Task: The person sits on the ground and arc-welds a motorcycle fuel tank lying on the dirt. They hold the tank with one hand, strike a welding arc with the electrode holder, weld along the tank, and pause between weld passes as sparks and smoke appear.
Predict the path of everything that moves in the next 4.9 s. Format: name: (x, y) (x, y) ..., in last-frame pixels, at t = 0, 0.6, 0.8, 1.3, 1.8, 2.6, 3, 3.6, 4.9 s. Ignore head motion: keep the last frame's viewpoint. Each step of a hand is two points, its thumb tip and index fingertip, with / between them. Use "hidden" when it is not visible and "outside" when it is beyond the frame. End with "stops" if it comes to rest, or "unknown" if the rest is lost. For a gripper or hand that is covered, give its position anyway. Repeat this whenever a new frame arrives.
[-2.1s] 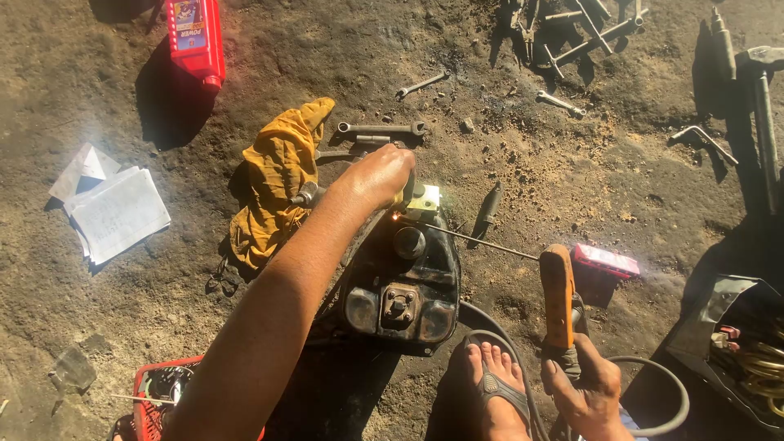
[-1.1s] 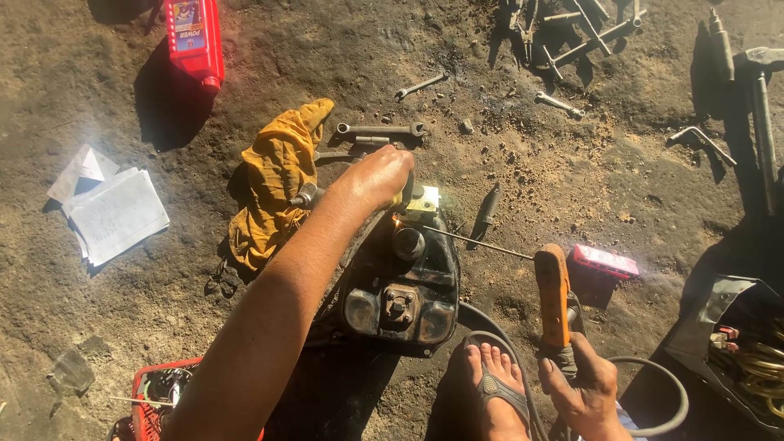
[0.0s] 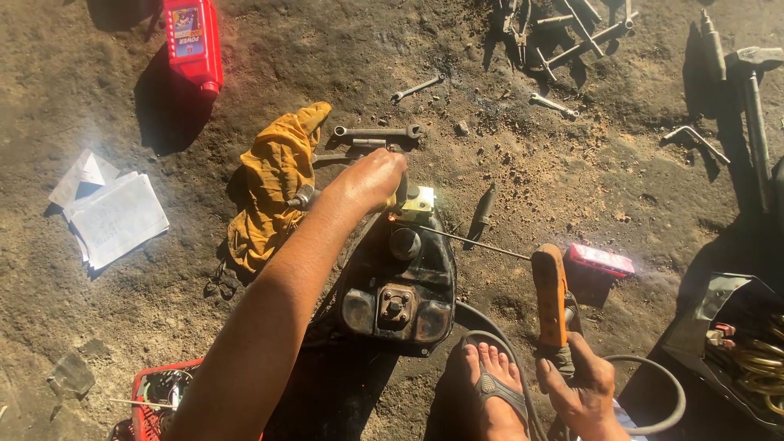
orange electrode holder with welding rod: (552, 312) (552, 313) (551, 313) (559, 316) (551, 314) (563, 320) (630, 360) (624, 290) (512, 233)
left hand: (399, 175)/(397, 183) (403, 185)/(401, 187) (400, 186)/(400, 186) (396, 177)/(394, 184) (397, 182)/(397, 184) (400, 182)/(399, 187) (351, 172)/(377, 167) (323, 308)/(338, 296) unknown
right hand: (544, 362)/(548, 338) (542, 361)/(547, 340) (541, 360)/(547, 339) (550, 364)/(552, 341) (542, 361)/(552, 337) (554, 372)/(555, 350) (618, 413)/(624, 380) (647, 304)/(620, 308) (562, 229)/(566, 229)

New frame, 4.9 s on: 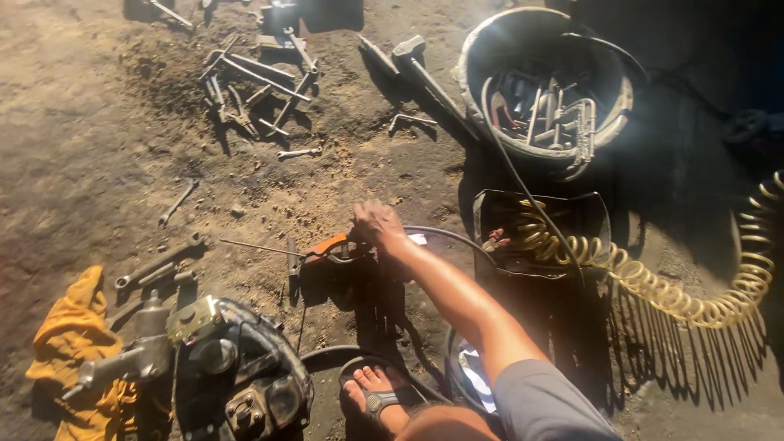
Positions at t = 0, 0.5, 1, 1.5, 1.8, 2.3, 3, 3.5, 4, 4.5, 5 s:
black motorcycle fuel tank: (239, 377) (239, 377) (239, 377) (239, 377) (220, 396) (235, 376) (251, 405) (254, 381) (260, 377) (252, 381) (247, 387)
orange electrode holder with welding rod: (343, 243) (329, 234) stops
T-handle socket wrench: hidden hidden hidden hidden hidden (374, 303) (290, 288) (178, 310) (246, 413) (237, 420) (233, 423)
right hand: (358, 218)/(363, 216) (491, 155)/(494, 151) (483, 160)/(494, 161) (360, 390)/(370, 374) (364, 387)/(375, 369) (356, 328)/(350, 348) (301, 337)/(304, 351) (216, 344)/(200, 346) (292, 414)/(270, 408) (295, 417)/(257, 403) (291, 423)/(251, 406)

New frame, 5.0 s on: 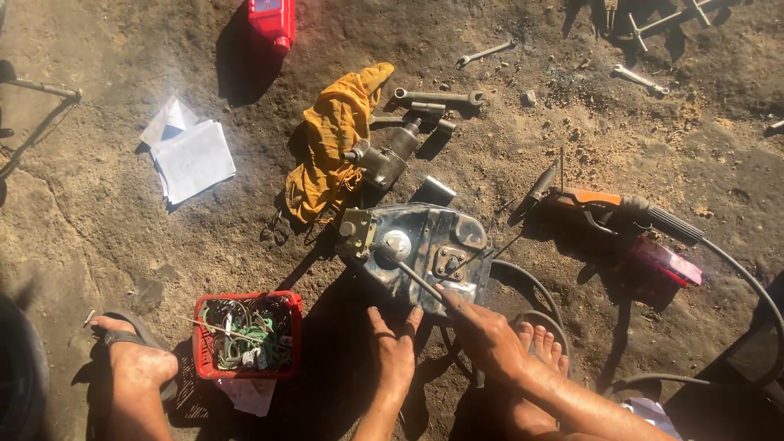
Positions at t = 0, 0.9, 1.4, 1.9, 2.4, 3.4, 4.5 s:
black motorcycle fuel tank: (423, 255) (413, 251) (414, 247) (414, 248) (411, 248) (405, 248) (402, 249)
T-handle socket wrench: (425, 284) (411, 285) (407, 281) (416, 281) (413, 283) (417, 251) (409, 250)
right hand: (460, 325)/(448, 287) (452, 329)/(437, 290) (452, 328)/(436, 289) (449, 323)/(437, 286) (444, 322)/(435, 286) (445, 300)/(438, 263) (439, 294)/(432, 261)

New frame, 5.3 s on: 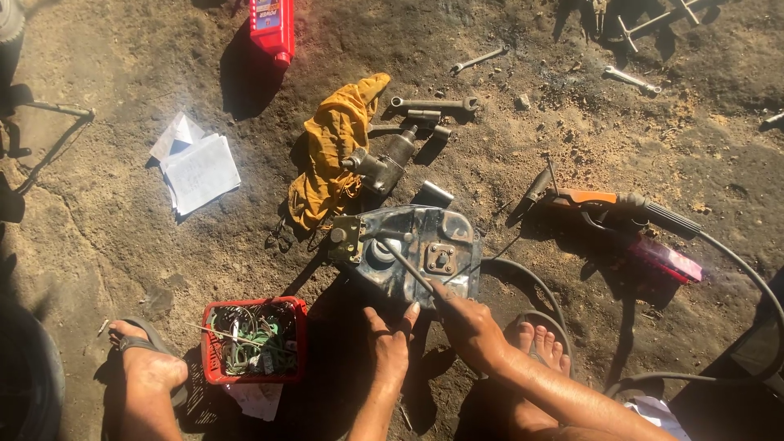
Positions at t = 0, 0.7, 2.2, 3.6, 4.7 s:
T-handle socket wrench: (414, 272) (409, 263) (434, 245) (444, 249) (436, 265)
left hand: (416, 309)/(365, 310) (412, 311)/(365, 311) (403, 310)/(372, 312) (400, 299)/(363, 299) (405, 289)/(382, 296)
right hand: (441, 312)/(432, 277) (441, 311)/(432, 275) (445, 284)/(439, 263) (439, 287)/(422, 281) (438, 294)/(419, 290)

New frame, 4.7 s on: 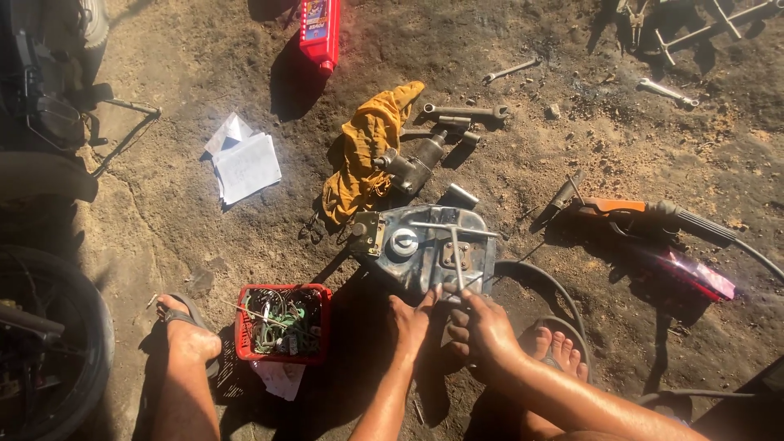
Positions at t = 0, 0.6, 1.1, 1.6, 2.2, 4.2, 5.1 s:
black motorcycle fuel tank: (429, 251) (425, 249) (423, 250) (421, 249) (423, 244) (436, 300) (436, 300)
T-handle socket wrench: (458, 265) (444, 265) (404, 279) (432, 270) (433, 263) outside outside
left hand: (431, 290)/(409, 296) (429, 289)/(413, 304) (428, 288)/(415, 299) (421, 287)/(418, 296) (420, 285)/(415, 304) outside/(397, 420) outside
right hand: (459, 292)/(442, 289) (450, 296)/(430, 293) (433, 302)/(413, 304) (439, 297)/(422, 300) (432, 296)/(415, 299) outside unknown

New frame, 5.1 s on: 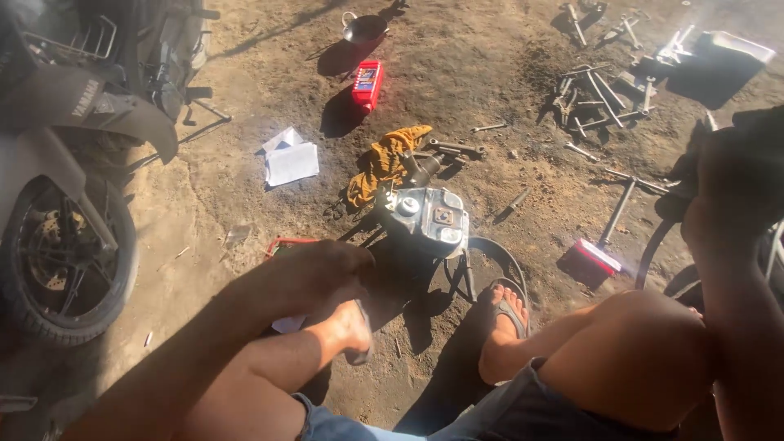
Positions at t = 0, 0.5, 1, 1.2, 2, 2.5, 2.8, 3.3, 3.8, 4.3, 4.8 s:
orange electrode holder with welding rod: hidden (574, 100) (440, 221) (438, 215) (445, 230) (439, 232) stops
left hand: (362, 296)/(365, 274) (423, 250)/(426, 245) (437, 251)/(437, 244) (435, 243)/(439, 236) (438, 277)/(426, 278) (434, 271)/(432, 269) (432, 272)/(430, 271) stops
right hand: (756, 140)/(752, 144) (516, 169)/(532, 165) (424, 279)/(434, 260) (420, 271)/(433, 256) (424, 280)/(443, 256) (417, 282)/(433, 260) stops

